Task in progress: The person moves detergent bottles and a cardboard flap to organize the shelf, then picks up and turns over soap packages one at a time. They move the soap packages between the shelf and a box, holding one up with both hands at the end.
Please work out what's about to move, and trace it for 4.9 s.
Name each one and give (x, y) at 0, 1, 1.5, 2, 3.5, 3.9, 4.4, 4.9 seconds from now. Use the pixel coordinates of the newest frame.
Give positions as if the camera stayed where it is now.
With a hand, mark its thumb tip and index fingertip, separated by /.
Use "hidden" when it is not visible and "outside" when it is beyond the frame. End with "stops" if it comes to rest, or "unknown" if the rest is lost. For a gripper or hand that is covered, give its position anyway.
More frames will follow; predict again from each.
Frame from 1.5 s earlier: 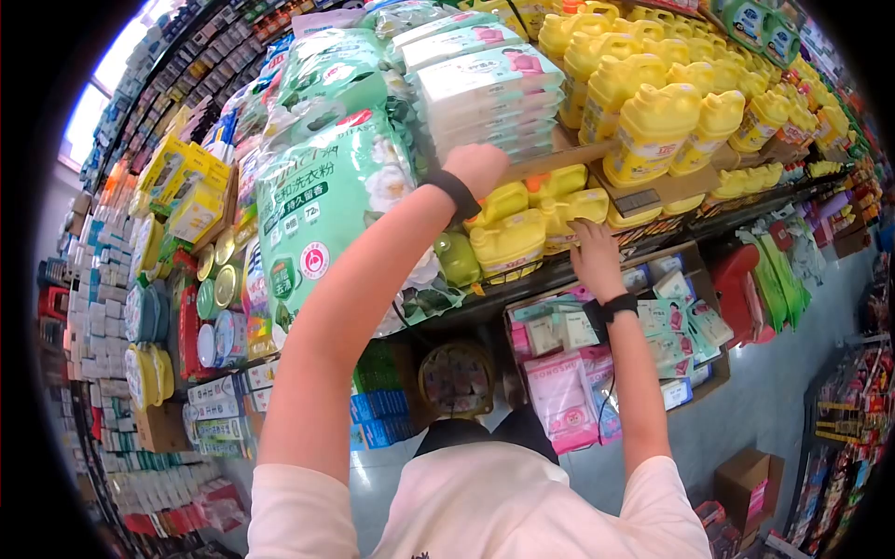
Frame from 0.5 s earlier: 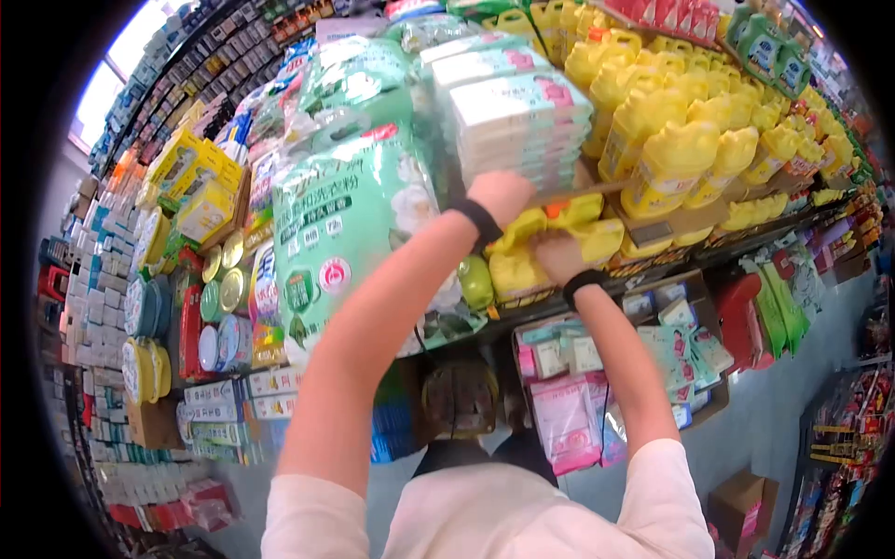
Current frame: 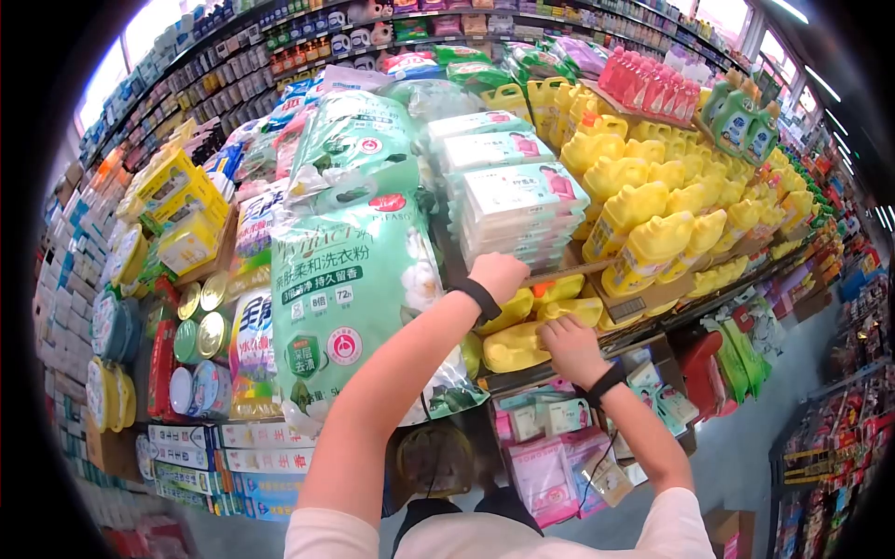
large yellow detergent jug: (520, 347) (601, 169) (560, 55) (545, 108) hidden hidden hidden hidden
large yellow detergent jug: (575, 314) (575, 314) hidden hidden (573, 324) (565, 325) (573, 326) (611, 333)
brown cardboard sheet with flap: (554, 271) (536, 296) stops
left hand: (515, 282)/(516, 282) (569, 162)/(542, 104) (543, 50)/(525, 25) (531, 103)/(521, 93) (549, 374)/(538, 363) (551, 322)/(550, 302) (555, 337)/(554, 331) (599, 305)/(573, 263)
right hand: (552, 343)/(547, 335) (663, 68)/(653, 50) (581, 21)/(570, 13) (557, 82)/(555, 79) (600, 351)/(603, 344) (586, 315)/(584, 300) (583, 323)/(581, 316) (664, 272)/(657, 248)

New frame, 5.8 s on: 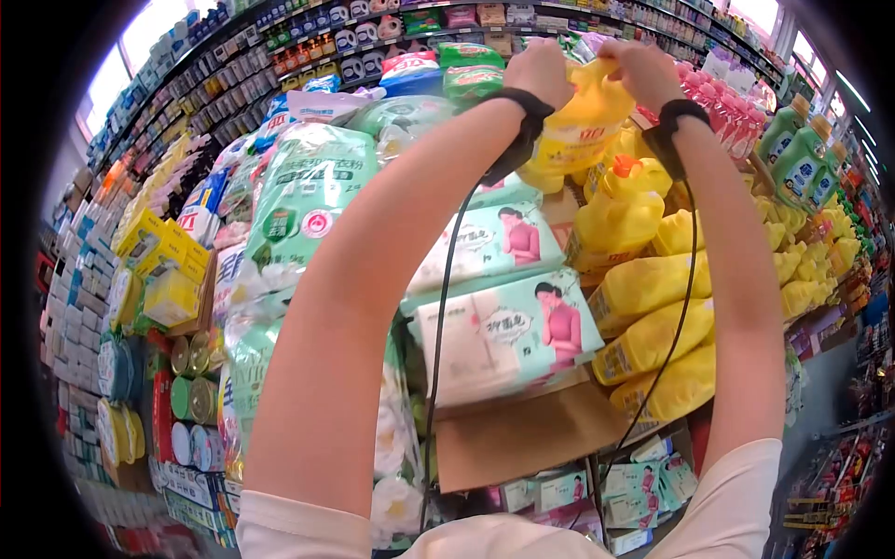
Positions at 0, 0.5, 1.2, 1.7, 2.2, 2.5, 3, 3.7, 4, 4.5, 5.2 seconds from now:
large yellow detergent jug: (580, 123) (570, 176) (567, 259) hidden hidden hidden hidden hidden hidden hidden hidden
left hand: (572, 86)/(551, 53) (549, 149)/(535, 142) (626, 106)/(588, 31) unknown
right hand: (620, 68)/(603, 54) (597, 125)/(593, 120) unknown

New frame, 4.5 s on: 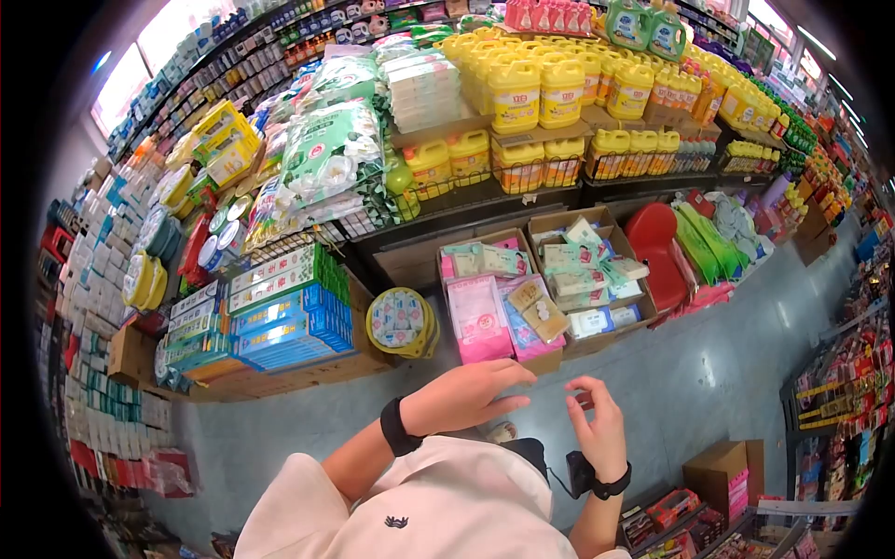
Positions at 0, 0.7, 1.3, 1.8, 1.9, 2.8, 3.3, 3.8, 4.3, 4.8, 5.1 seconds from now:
yellow detergent jug with orange cap: (428, 168) (428, 168) (428, 168) (428, 168) (428, 168) (428, 168) (439, 171) (440, 179) (438, 186) (436, 177) (436, 176)
left hand: (520, 404)/(530, 382) (506, 351)/(516, 333) (448, 229)/(460, 223) (432, 211)/(441, 209) (436, 208)/(444, 204) (416, 160)/(420, 163) (427, 144)/(431, 142) (441, 161)/(440, 161) (436, 170)/(434, 169) (441, 159)/(438, 160) (434, 154)/(436, 157)
right hand: (571, 400)/(577, 386) (549, 350)/(553, 333) (481, 242)/(486, 232) (460, 227)/(464, 221) (465, 230)/(469, 224) (482, 167)/(480, 167) (476, 129)/(477, 130) (478, 136)/(479, 135) (477, 142)/(477, 146) (485, 142)/(485, 149) (486, 145)/(484, 150)

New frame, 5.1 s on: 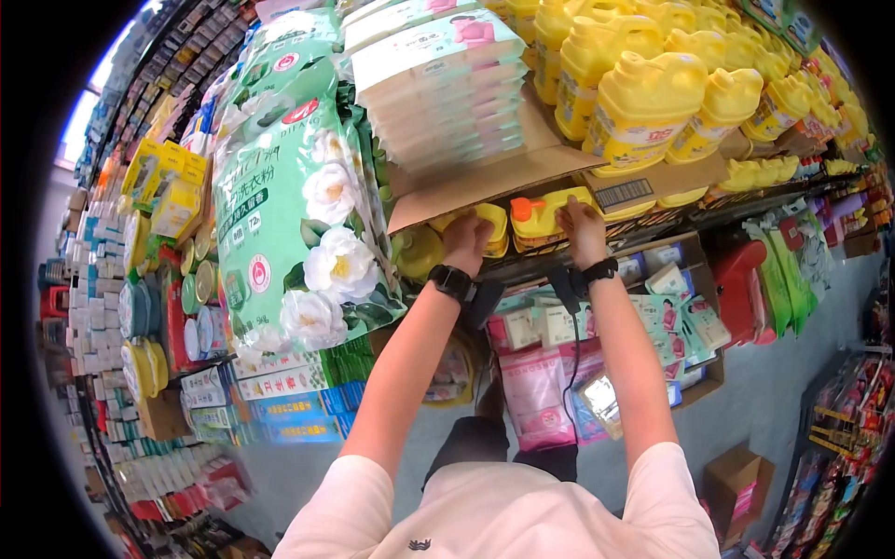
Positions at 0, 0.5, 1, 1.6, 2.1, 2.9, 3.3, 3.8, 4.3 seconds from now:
yellow detergent jug with orange cap: (551, 219) (550, 209) (550, 209) (539, 220) (540, 217) (546, 242) stops
brown cardboard sheet with flap: (489, 183) (489, 183) (489, 183) (489, 183) (489, 183) (487, 207) stops
left hand: (475, 213)/(478, 214) (462, 243)/(455, 230) (473, 224)/(460, 213) (487, 208)/(484, 213) (485, 203)/(485, 197) (475, 284)/(480, 245) (480, 292)/(488, 255) (483, 290)/(482, 258) (498, 277)/(494, 260)
right hand: (572, 197)/(567, 204) (487, 226)/(487, 205) (497, 220)/(498, 203) (543, 208)/(544, 197) (552, 208)/(543, 184) (584, 242)/(567, 208) (587, 258)/(569, 227) (587, 256)/(584, 220) (571, 267)/(565, 249)

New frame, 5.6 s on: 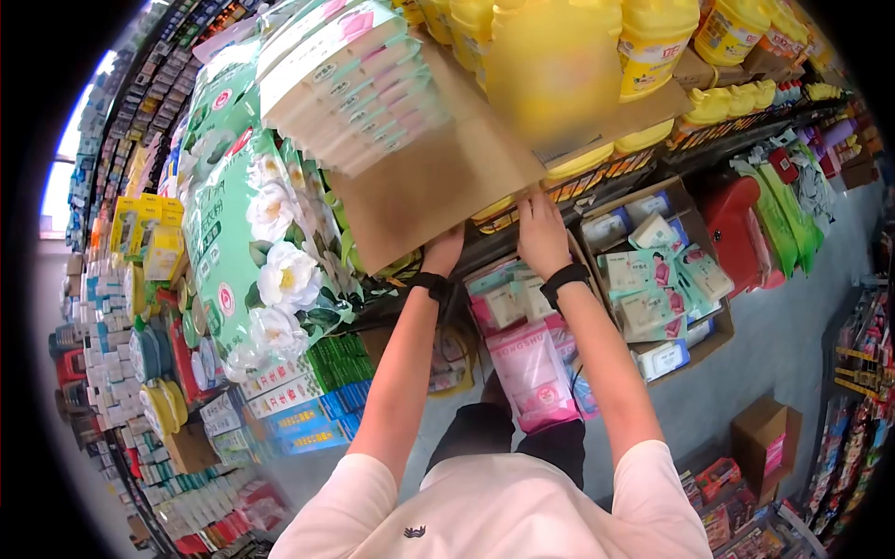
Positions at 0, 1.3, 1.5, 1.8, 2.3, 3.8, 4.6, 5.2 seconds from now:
shiny tan plastic package: (610, 372) (610, 372) (610, 372) (610, 372) hidden (608, 375) (607, 371) (593, 377)
mint and white soap package: (538, 296) (538, 296) (538, 296) (538, 296) (538, 296) (538, 296) (538, 296) (560, 291)
left hand: (456, 218)/(453, 211) (414, 230)/(404, 221) (421, 233)/(407, 218) (418, 231)/(405, 218) (402, 246)/(399, 232) (525, 399)/(528, 378) (584, 366)/(580, 359) (582, 317)/(573, 309)
right hand: (527, 227)/(524, 199) (448, 254)/(439, 233) (424, 235)/(421, 222) (411, 222)/(416, 207) (414, 206)/(425, 180) (600, 407)/(599, 403) (622, 394)/(627, 392) (674, 347)/(675, 345)

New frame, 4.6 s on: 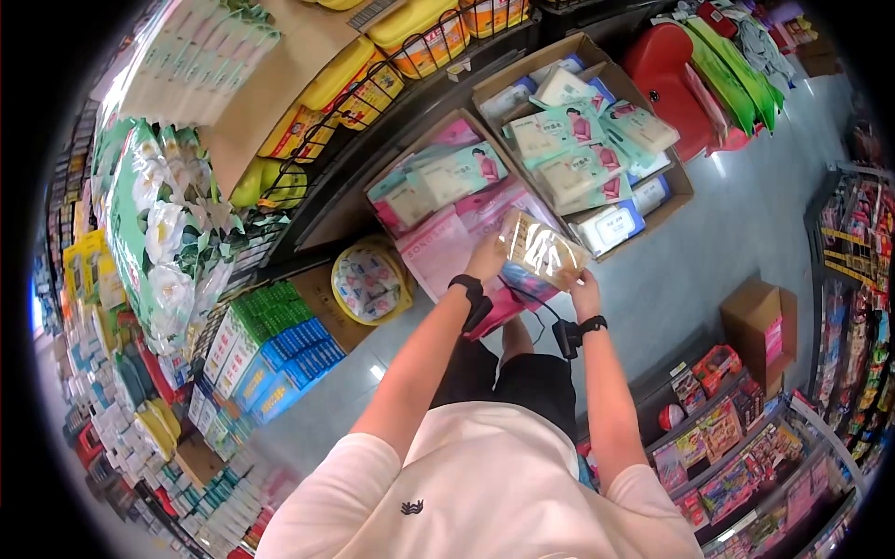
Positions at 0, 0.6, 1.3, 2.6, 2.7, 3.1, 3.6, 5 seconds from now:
shiny tan plastic package: (543, 250) (526, 261) stops
mint and white soap package: (461, 175) (461, 171) (467, 176) (363, 203) (358, 218) (402, 233) (354, 315) (297, 329)
left hand: (506, 246)/(502, 240) (486, 189)/(477, 184) (454, 195)/(435, 193) (274, 265)/(289, 232) (267, 290)/(280, 251) (311, 395)/(342, 318) (268, 420)/(264, 370) (278, 444)/(224, 455)
right hand: (564, 274)/(572, 272) (613, 206)/(616, 205) (479, 195)/(476, 187) (425, 172)/(424, 156) (424, 187)/(422, 166) (371, 272)/(361, 241) (404, 328)/(420, 219) (365, 488)/(326, 344)

